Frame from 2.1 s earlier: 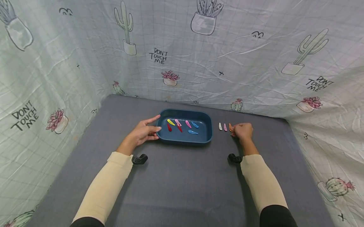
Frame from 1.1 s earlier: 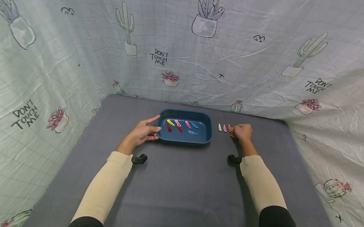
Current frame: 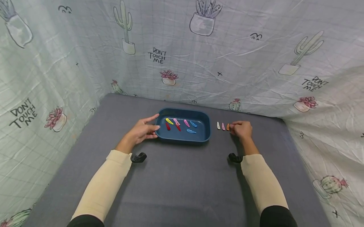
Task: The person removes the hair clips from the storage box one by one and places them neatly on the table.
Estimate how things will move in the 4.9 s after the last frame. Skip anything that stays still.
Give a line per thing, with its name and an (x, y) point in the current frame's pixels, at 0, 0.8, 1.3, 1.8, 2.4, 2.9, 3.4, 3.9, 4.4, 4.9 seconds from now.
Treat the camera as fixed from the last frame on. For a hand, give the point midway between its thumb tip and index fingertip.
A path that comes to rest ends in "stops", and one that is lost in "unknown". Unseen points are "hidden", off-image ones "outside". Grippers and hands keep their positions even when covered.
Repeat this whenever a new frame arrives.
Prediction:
right hand: (230, 125) (218, 120) (208, 119) (198, 119) (191, 121) (192, 123) stops

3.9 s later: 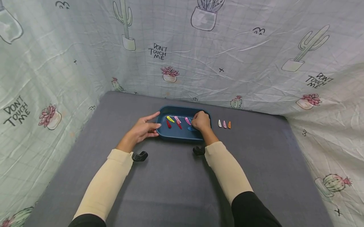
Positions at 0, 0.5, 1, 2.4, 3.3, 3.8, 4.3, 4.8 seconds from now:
blue hair clip: hidden hidden (190, 121) (189, 121) (189, 119) (193, 116) (198, 116) (204, 115)
right hand: (194, 123) (193, 123) (191, 123) (190, 124) (192, 122) (194, 118) (199, 117) (204, 116)

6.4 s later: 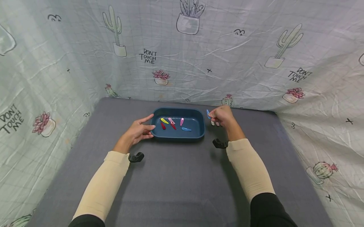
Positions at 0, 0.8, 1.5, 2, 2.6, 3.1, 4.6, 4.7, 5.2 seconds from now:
blue hair clip: (208, 113) (212, 114) (216, 114) (219, 115) (221, 115) (222, 115) (227, 117) stops
right hand: (209, 115) (212, 115) (216, 115) (220, 116) (222, 116) (223, 116) (226, 118) stops

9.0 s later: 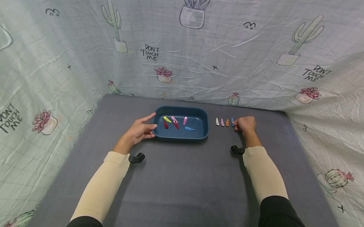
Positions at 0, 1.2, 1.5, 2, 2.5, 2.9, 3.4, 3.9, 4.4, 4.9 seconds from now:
right hand: (234, 123) (234, 123) (235, 120) (220, 119) (206, 121) (199, 122) (188, 123) (180, 123) (175, 125) (166, 125)

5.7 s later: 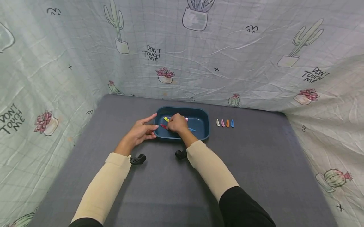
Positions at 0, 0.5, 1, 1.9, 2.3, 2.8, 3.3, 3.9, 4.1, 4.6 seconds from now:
red hair clip: (164, 127) (164, 128) (167, 124) (181, 117) (187, 115) (196, 115) (205, 114) (215, 113) (217, 113) (223, 113)
right hand: (167, 127) (166, 130) (169, 126) (183, 119) (190, 117) (199, 117) (207, 116) (217, 114) (219, 114) (225, 115)

